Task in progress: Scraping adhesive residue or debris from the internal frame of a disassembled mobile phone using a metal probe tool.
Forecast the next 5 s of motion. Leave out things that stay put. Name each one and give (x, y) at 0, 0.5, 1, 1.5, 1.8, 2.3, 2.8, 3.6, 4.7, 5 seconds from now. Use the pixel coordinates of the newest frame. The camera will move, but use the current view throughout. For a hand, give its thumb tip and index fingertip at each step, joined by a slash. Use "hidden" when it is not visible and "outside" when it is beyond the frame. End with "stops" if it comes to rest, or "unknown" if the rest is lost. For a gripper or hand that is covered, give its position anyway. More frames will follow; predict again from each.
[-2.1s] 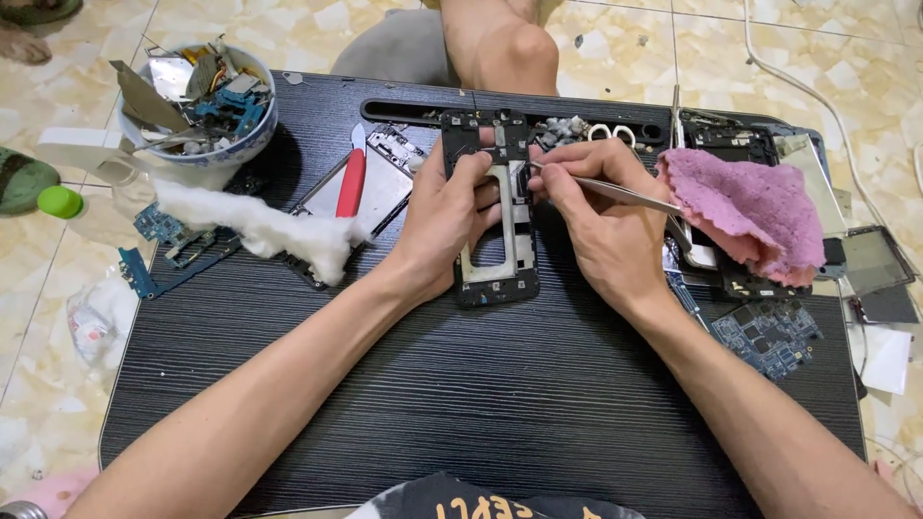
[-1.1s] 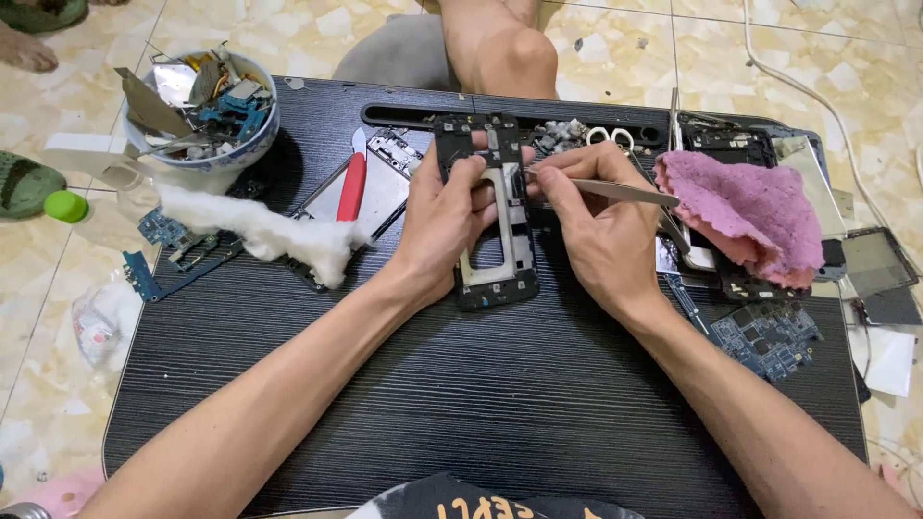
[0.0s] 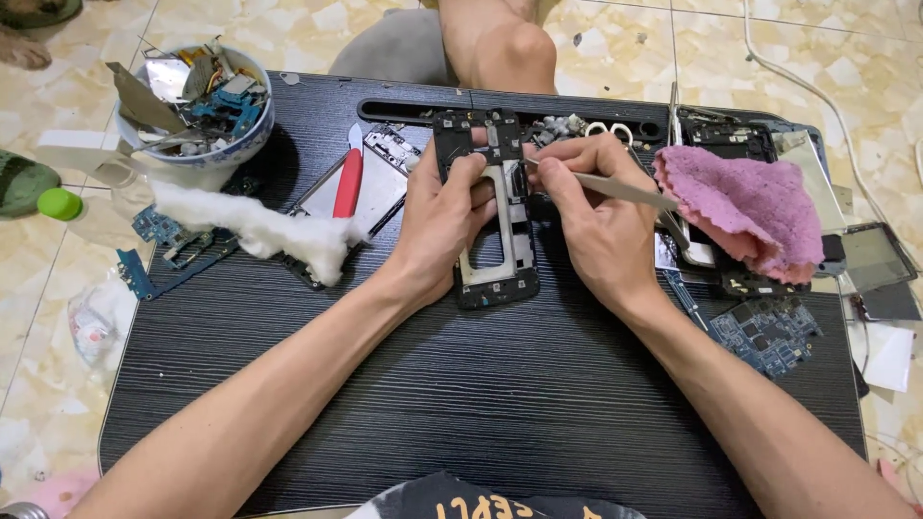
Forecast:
right hand: (542, 159)/(548, 178) (537, 163)/(542, 182) (536, 165)/(543, 187) (536, 166)/(544, 182) (528, 167)/(536, 183) (533, 163)/(539, 174) (524, 172)/(528, 177) (532, 167)/(538, 178) (538, 166)/(541, 177) (539, 163)/(542, 175)

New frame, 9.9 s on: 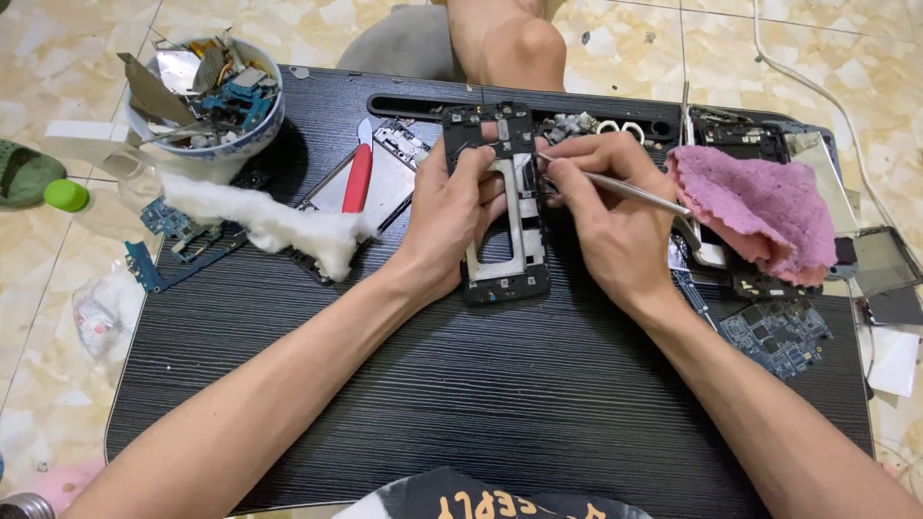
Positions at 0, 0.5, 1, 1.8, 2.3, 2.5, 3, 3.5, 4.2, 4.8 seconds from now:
metal tweezers: (613, 185) (604, 193) (601, 193) (593, 200) (597, 196) (602, 191) (600, 197) (595, 198) (592, 204) (591, 209)
right hand: (548, 160)/(551, 170) (543, 168)/(547, 181) (540, 167)/(544, 182) (533, 179)/(545, 190) (538, 174)/(545, 185) (541, 169)/(546, 183) (535, 176)/(541, 188) (533, 179)/(543, 190) (535, 180)/(541, 193) (529, 187)/(540, 201)

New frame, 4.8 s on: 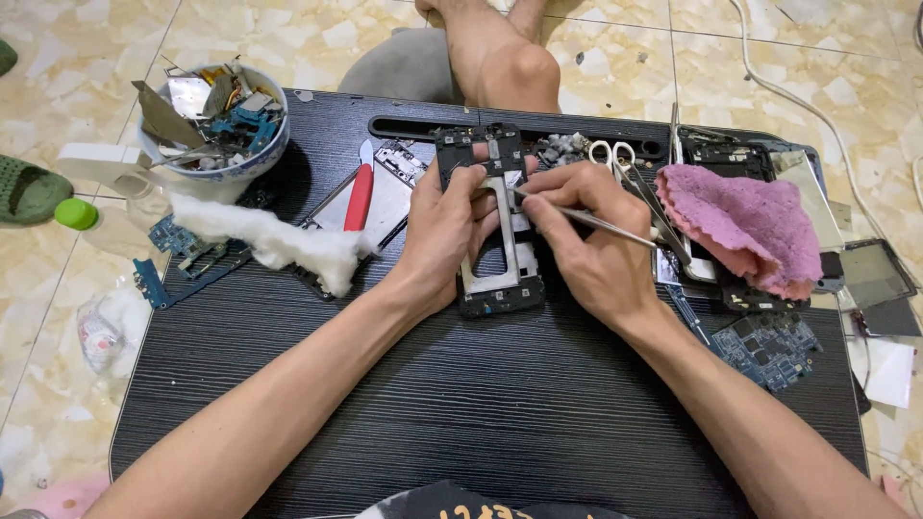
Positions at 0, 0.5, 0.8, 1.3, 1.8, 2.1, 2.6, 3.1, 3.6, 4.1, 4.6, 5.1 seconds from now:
metal tweezers: (586, 218) (593, 210) (600, 195) (597, 201) (594, 204) (588, 210) (581, 216) (589, 209) stops
left hand: (478, 172)/(494, 149) (479, 170)/(494, 152) (480, 163)/(497, 146) (477, 166)/(492, 145) (477, 166)/(492, 146) (477, 170)/(491, 147) (475, 169)/(491, 146) (479, 158)/(496, 132) (474, 164)/(491, 139) (482, 152)/(493, 135) (489, 137)/(511, 141) (492, 140)/(520, 150)
right hand: (525, 196)/(536, 210) (534, 188)/(542, 203) (545, 175)/(556, 187) (533, 184)/(541, 192) (534, 182)/(543, 192) (526, 188)/(537, 198) (523, 195)/(532, 205) (526, 189)/(534, 200) (529, 192)/(535, 199) (539, 188)/(551, 198) (541, 194)/(553, 186) (543, 197)/(561, 182)

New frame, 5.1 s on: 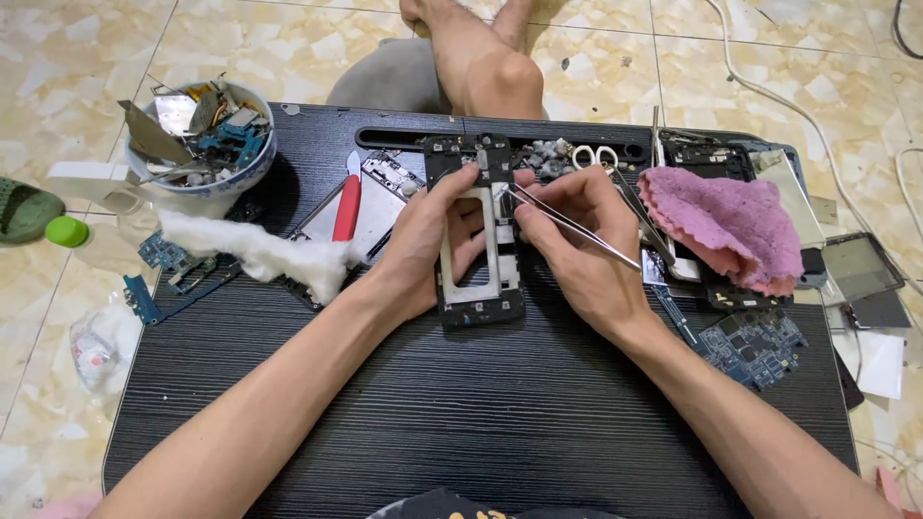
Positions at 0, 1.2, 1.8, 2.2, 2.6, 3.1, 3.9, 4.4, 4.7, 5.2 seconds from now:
left hand: (473, 157)/(502, 166) (470, 177)/(497, 174) (477, 159)/(484, 188) (469, 176)/(495, 177) (479, 156)/(494, 181) (474, 160)/(490, 186) (467, 180)/(491, 167) (470, 159)/(480, 189) (466, 178)/(490, 162) (466, 179)/(490, 163)
right hand: (525, 211)/(542, 196) (516, 205)/(525, 215) (525, 195)/(532, 207) (512, 203)/(524, 217) (533, 192)/(540, 205) (530, 194)/(537, 206) (525, 195)/(534, 208) (526, 194)/(534, 212) (516, 203)/(526, 220) (515, 203)/(525, 217)

